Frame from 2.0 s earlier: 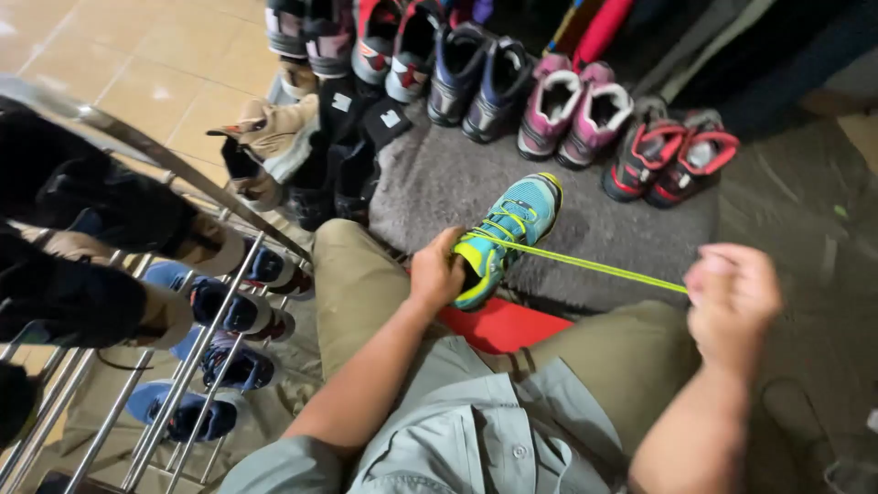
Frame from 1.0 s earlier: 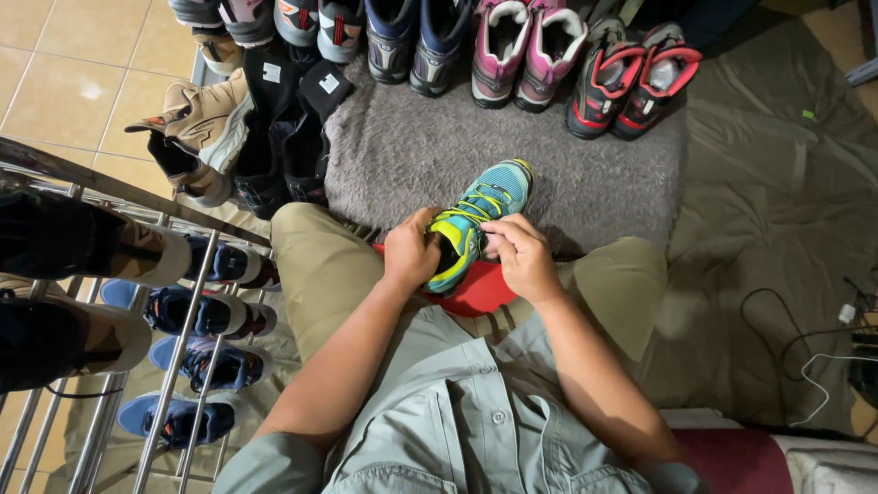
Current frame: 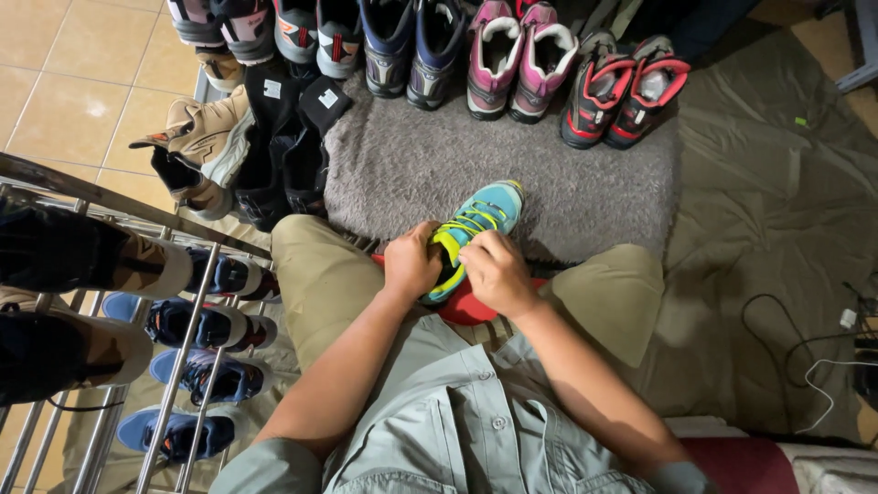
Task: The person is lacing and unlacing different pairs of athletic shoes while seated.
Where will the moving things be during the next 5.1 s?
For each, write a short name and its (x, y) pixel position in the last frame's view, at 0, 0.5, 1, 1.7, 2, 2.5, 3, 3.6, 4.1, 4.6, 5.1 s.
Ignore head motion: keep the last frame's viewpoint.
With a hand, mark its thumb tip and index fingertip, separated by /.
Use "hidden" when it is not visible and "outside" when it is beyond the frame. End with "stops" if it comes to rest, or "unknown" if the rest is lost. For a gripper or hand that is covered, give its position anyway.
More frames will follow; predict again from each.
teal and neon-yellow athletic shoe: (471, 236) (403, 176) (460, 204) (444, 205) (478, 248) (481, 272) (485, 277) (473, 253) (461, 246) (459, 242) (461, 250)
left hand: (437, 249)/(438, 227) (376, 214)/(370, 193) (412, 228)/(417, 206) (400, 224)/(406, 203) (444, 236)/(454, 233) (454, 249)/(464, 246) (449, 252)/(459, 244) (449, 255)/(451, 243) (447, 260)/(441, 239) (516, 276)/(508, 274) (399, 236)/(375, 210)
right hand: (461, 255)/(461, 255) (520, 259)/(519, 258) (447, 256)/(455, 258) (660, 298)/(659, 306) (599, 238)/(604, 235) (484, 246)/(478, 246) (466, 256)/(460, 234) (545, 216)/(543, 200) (495, 241)/(490, 239) (501, 234)/(497, 230) (500, 248)/(495, 242)

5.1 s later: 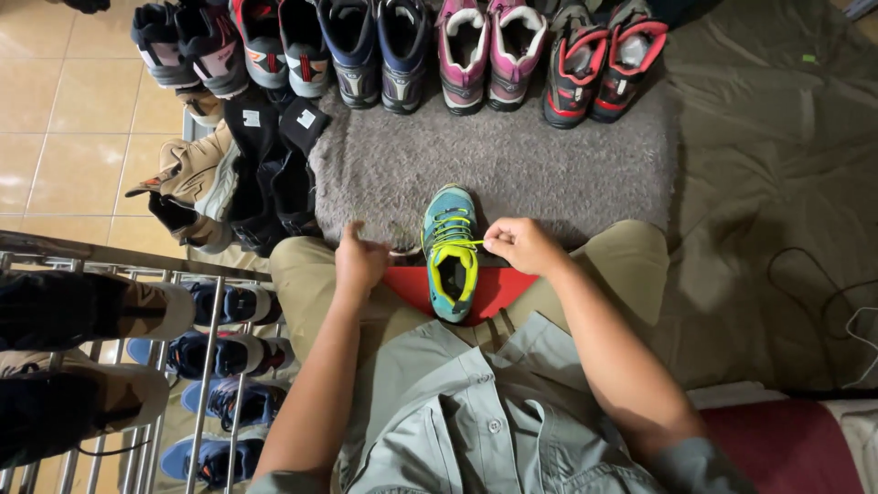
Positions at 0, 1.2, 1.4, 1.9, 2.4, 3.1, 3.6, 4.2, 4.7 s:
left hand: (390, 247)/(363, 225) (446, 244)/(447, 238) (445, 239)/(445, 238) (424, 248)/(419, 240) (456, 253)/(459, 245) (458, 243)/(454, 243) stops
right hand: (490, 246)/(485, 240) (458, 234)/(459, 225) (459, 237)/(466, 226) (493, 242)/(490, 237) (467, 270)/(469, 274) (470, 275)/(469, 275) (453, 290)/(456, 290) (462, 250)/(466, 248) (465, 260)/(469, 252)

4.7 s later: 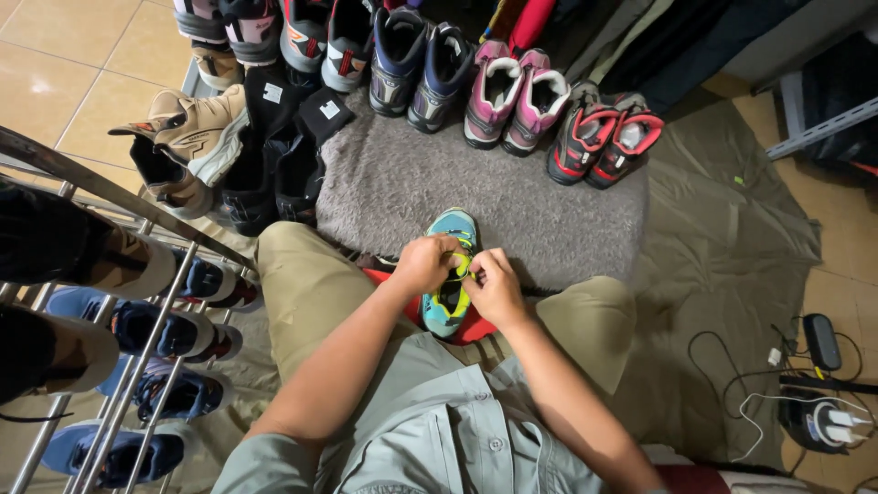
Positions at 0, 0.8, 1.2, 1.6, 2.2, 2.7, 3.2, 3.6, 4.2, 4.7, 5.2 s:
left hand: (462, 259)/(458, 258) (463, 256)/(461, 255) (465, 258)/(462, 258) (463, 259)/(460, 257) (464, 258)/(464, 256) (465, 267)/(446, 256) (441, 276)/(434, 271) (439, 284)/(435, 279) (442, 279)/(441, 277) (439, 280)/(432, 263) (449, 267)/(439, 248)
right hand: (469, 278)/(475, 270) (470, 279)/(457, 271) (462, 274)/(469, 267) (465, 275)/(471, 268) (470, 272)/(474, 254) (465, 279)/(473, 253) (460, 270)/(468, 260) (460, 269)/(470, 262) (459, 268)/(469, 265) (460, 269)/(471, 261) (459, 269)/(469, 257)

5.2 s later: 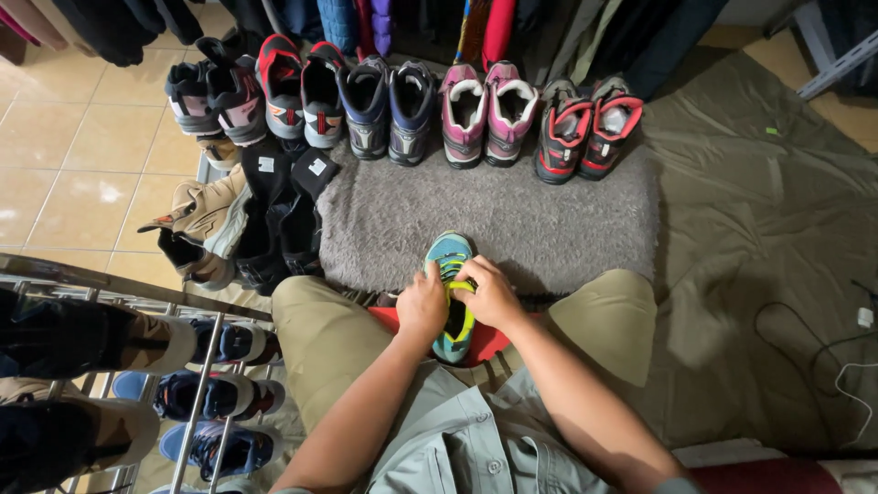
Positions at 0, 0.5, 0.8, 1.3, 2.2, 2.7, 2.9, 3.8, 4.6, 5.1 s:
teal and neon-yellow athletic shoe: (451, 294) (450, 293) (450, 294) (448, 293) (448, 291) (449, 292) (451, 292) (434, 280) (427, 261) (435, 277)
left hand: (445, 292)/(431, 276) (426, 336)/(426, 332) (432, 336)/(429, 335) (446, 322)/(446, 324) (456, 319)/(448, 301) (438, 288)/(439, 280) (448, 304)/(438, 281) (436, 258)/(423, 248) (371, 250)/(349, 248) (359, 247)/(364, 255)
right hand: (452, 292)/(459, 279) (453, 293)/(463, 278) (455, 292)/(464, 278) (451, 296)/(459, 280) (453, 295)/(460, 278) (458, 293)/(459, 279) (461, 292)/(461, 278) (474, 272)/(469, 269) (462, 272)/(473, 255) (467, 278)/(470, 258)

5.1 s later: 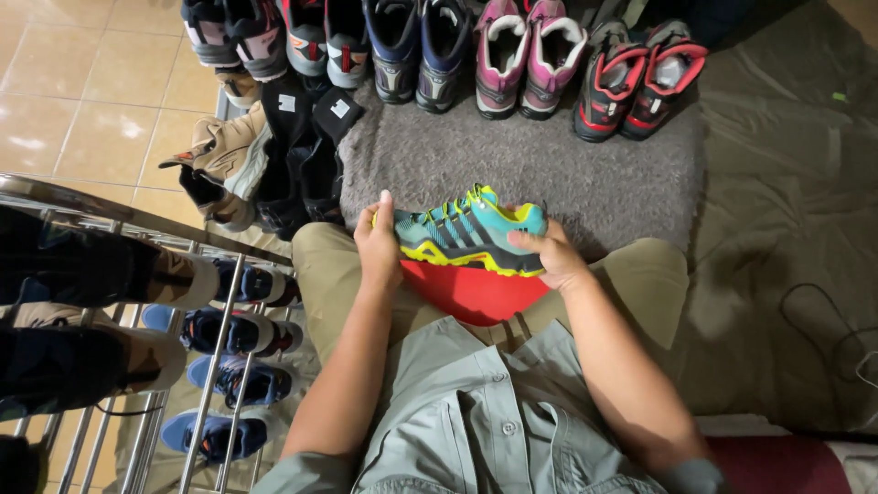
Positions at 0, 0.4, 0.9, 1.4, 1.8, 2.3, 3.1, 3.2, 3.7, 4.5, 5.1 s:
teal and neon-yellow athletic shoe: (462, 233) (478, 216) (429, 231) (488, 272) (494, 276) (513, 235) (502, 233) (502, 233) (512, 228) (514, 236) (509, 235)
left hand: (384, 196)/(389, 205) (493, 255)/(485, 202) (410, 201)/(443, 204) (486, 258)/(504, 262) (488, 241)/(525, 257) (430, 208)/(468, 226) (414, 217)/(437, 214) (415, 218)/(436, 214) (425, 211)/(459, 212) (455, 223)/(454, 222) (459, 224)/(449, 215)
right hand: (497, 237)/(502, 215) (507, 220)/(525, 202) (468, 317)/(464, 249) (563, 213)/(538, 188) (540, 242)/(521, 193) (550, 221)/(584, 181) (559, 224)/(580, 186) (557, 224)/(579, 186) (571, 222)/(587, 178) (587, 213)/(594, 181) (585, 199)/(585, 186)

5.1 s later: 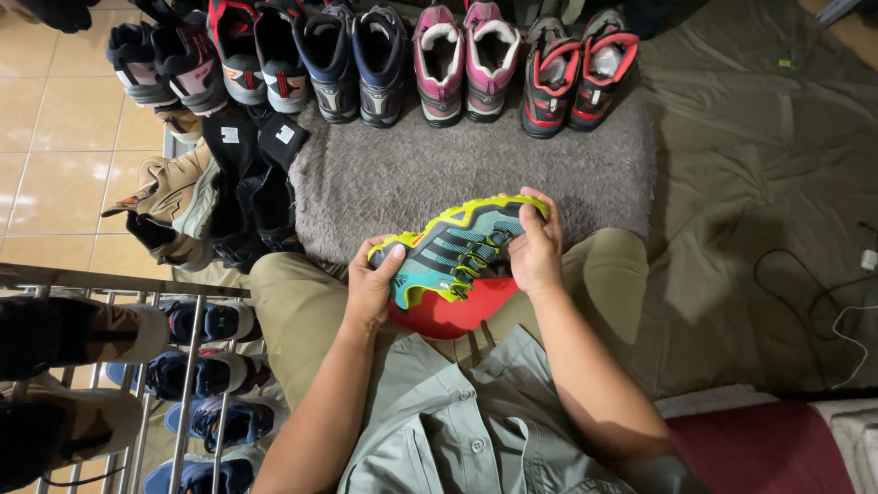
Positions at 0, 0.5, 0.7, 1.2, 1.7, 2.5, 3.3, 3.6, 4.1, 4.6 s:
teal and neon-yellow athletic shoe: (458, 248) (453, 247) (455, 248) (459, 251) (464, 246) (471, 245) (445, 253) (469, 261) (461, 261) (446, 278)
left hand: (406, 244)/(397, 235) (414, 251)/(397, 231) (413, 253)/(396, 232) (411, 256)/(402, 236) (425, 266)/(403, 238) (444, 282)/(424, 250) (472, 306)/(463, 265) (479, 321)/(446, 276) (481, 313)/(457, 253) (449, 329)/(449, 247)
right hand: (527, 205)/(528, 190) (517, 203)/(525, 186) (504, 221)/(526, 189) (499, 221)/(532, 193) (499, 215)/(541, 185) (468, 222)/(533, 181) (429, 282)/(455, 228) (463, 244)/(471, 221) (439, 261)/(461, 232) (444, 280)/(468, 227)

